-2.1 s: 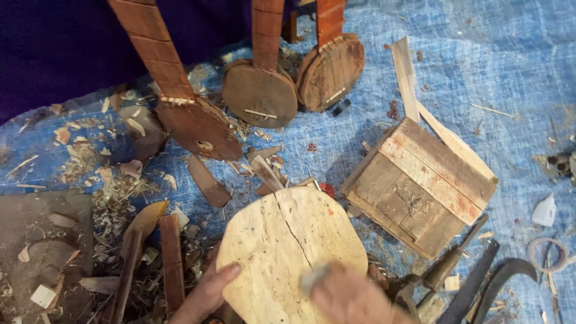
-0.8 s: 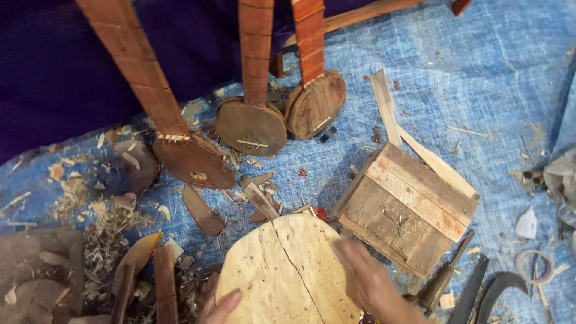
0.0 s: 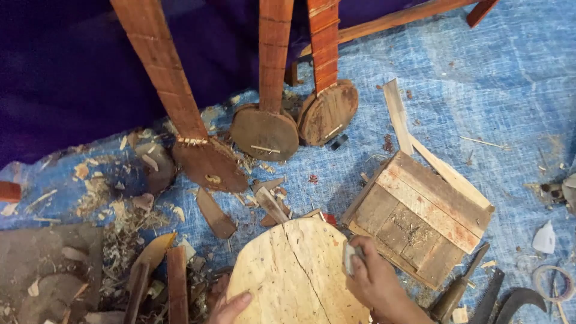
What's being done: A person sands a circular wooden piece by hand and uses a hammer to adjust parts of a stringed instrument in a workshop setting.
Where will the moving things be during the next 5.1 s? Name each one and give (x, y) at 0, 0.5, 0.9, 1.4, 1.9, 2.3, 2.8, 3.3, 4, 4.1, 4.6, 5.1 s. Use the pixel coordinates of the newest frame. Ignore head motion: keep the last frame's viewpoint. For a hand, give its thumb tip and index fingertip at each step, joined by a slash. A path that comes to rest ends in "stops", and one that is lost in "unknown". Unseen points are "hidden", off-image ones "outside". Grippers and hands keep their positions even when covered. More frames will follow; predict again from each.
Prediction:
wooden stool with round cracked seat: (298, 281) (300, 282) (310, 270) (309, 284) (310, 297) (335, 292) (322, 299) (338, 280) (337, 306) (342, 296) (328, 279) (328, 275)
small piece of sandpaper: (349, 259) (355, 255) (364, 251) (354, 250) (334, 254) (317, 257) (293, 262) (302, 266) (315, 271) (317, 268) (336, 285) (354, 302)
right hand: (356, 259)/(349, 249) (357, 255)/(355, 242) (364, 254)/(364, 238) (359, 257)/(355, 243) (335, 267)/(333, 260) (308, 273)/(304, 268) (299, 243)/(300, 247) (283, 273)/(281, 262) (323, 244)/(318, 241) (357, 236)/(353, 229) (376, 248)/(372, 236) (377, 248)/(374, 242)

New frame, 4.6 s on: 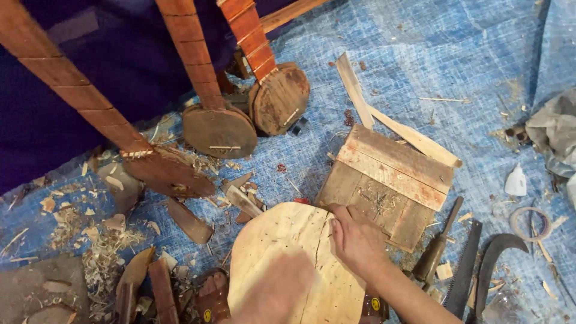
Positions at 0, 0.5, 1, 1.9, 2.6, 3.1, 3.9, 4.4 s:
wooden stool with round cracked seat: (295, 257) (294, 253) (299, 262) (287, 257) (286, 256) (285, 250) (286, 256) (314, 241)
small piece of sandpaper: (298, 260) (319, 272) (285, 251) (267, 243) (327, 235) (295, 283) (272, 316) (238, 257)
left hand: (296, 292)/(310, 266) (303, 287)/(320, 260) (273, 270)/(287, 242) (250, 268)/(264, 232) (300, 250)/(324, 220) (277, 300)/(289, 269) outside/(279, 305) (236, 276)/(237, 251)
right hand: (336, 217)/(333, 206) (336, 217)/(335, 211) (337, 218)/(335, 211) (331, 250)/(348, 222) (341, 252)/(347, 225) (336, 252)/(344, 226) (333, 223)/(340, 195) (367, 226)/(360, 240)

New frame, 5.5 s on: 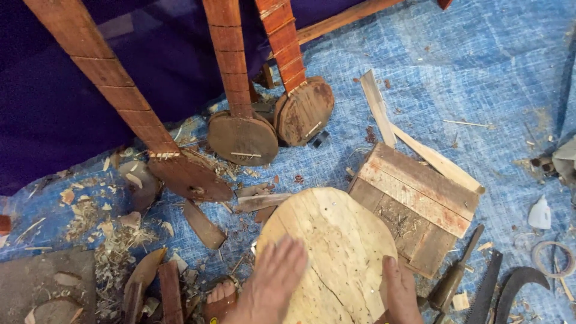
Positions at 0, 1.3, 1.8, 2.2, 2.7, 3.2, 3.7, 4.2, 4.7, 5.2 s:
wooden stool with round cracked seat: (326, 256) (326, 257) (321, 257) (327, 268) (326, 271) (320, 278) stops
small piece of sandpaper: hidden (324, 269) (303, 266) (287, 264) (269, 261) (283, 310) (288, 315) (263, 292) (241, 273) (241, 264)
left hand: (286, 280)/(306, 249) (300, 278)/(319, 255) outside/(330, 305) (248, 282)/(250, 259) (262, 277)/(264, 250) (277, 322)/(284, 291) outside/(291, 306) outside (235, 296)/(247, 275) (240, 286)/(243, 268)
right hand: (391, 261)/(378, 263) (389, 256)/(385, 277) (383, 263)/(370, 270) (385, 296)/(363, 279) (362, 237)/(368, 235) (383, 285)/(379, 277) (379, 288)/(369, 274) (376, 288)/(363, 272) (378, 280)/(366, 269) (377, 288)/(372, 281)

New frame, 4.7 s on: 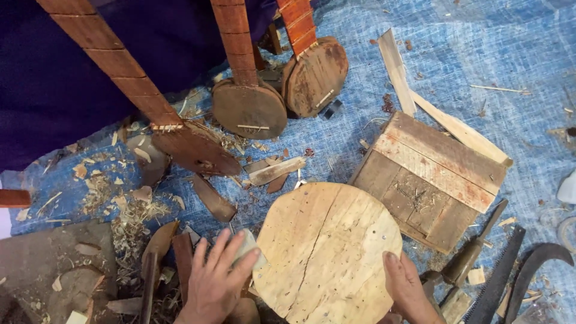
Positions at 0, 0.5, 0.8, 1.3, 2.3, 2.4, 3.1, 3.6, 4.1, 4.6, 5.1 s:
wooden stool with round cracked seat: (328, 255) (325, 254) (317, 255) (315, 248) (381, 214) (380, 216) (358, 226) (354, 227) (350, 228) (333, 236) (318, 241)
small piece of sandpaper: (249, 249) (249, 240) (231, 222) (264, 274) (280, 235) (288, 254) (284, 252) (282, 276) (287, 292) (250, 280) (269, 252)
left hand: (244, 272)/(255, 251) (248, 261)/(252, 244) (230, 233)/(234, 214) (259, 281)/(265, 266) (274, 239)/(282, 224) (283, 240)/(291, 225) (284, 223)/(295, 223) (289, 248)/(297, 239) (299, 268)/(303, 265) (255, 254)/(259, 251) (277, 272)/(274, 248)
right hand: (389, 257)/(376, 246) (388, 265)/(383, 257) (408, 279)/(402, 267) (367, 220)/(371, 197) (429, 177)/(412, 172) (427, 178)/(411, 173) (411, 183)/(402, 176) (410, 185)/(407, 179) (408, 185)/(402, 178) (395, 193)/(393, 184) (382, 208)/(372, 202)

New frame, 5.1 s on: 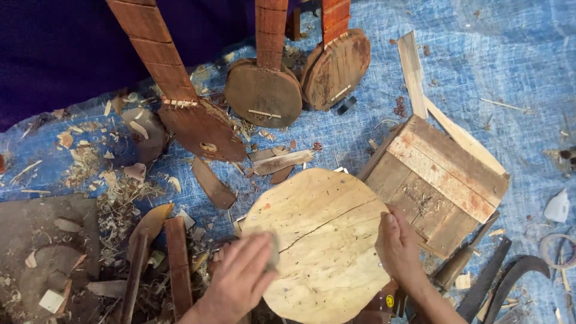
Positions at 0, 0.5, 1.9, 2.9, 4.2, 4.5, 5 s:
wooden stool with round cracked seat: (319, 245) (311, 247) (312, 249) (314, 248) (310, 235) stops
small piece of sandpaper: (271, 252) (284, 290) (275, 281) (302, 202) hidden (325, 256) hidden
left hand: (277, 274)/(277, 248) (272, 297)/(283, 280) (264, 289)/(277, 270) (279, 211)/(307, 196) (308, 304)/(314, 258) (303, 296)/(307, 262) (298, 289)/(303, 269)
right hand: (387, 219)/(376, 211) (381, 219)/(369, 213) (380, 220)/(366, 214) (379, 222)/(365, 218) (332, 241)/(318, 220) (326, 256)/(313, 228) (320, 257)/(314, 246)

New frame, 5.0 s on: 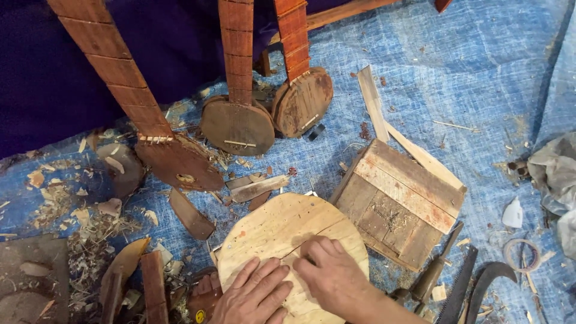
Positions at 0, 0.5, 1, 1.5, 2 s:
wooden stool with round cracked seat: (292, 254) (292, 254) (293, 257) (292, 257) (300, 263)
small piece of sandpaper: hidden hidden hidden (339, 297) (346, 285)
left hand: (285, 310)/(288, 288) (283, 310)/(289, 287) (284, 312)/(289, 291) (309, 308)/(316, 272) (303, 259)/(302, 234)
right hand: (302, 274)/(296, 264) (299, 277)/(297, 274) (305, 277)/(302, 270) (343, 280)/(341, 269) (346, 303)/(342, 293)

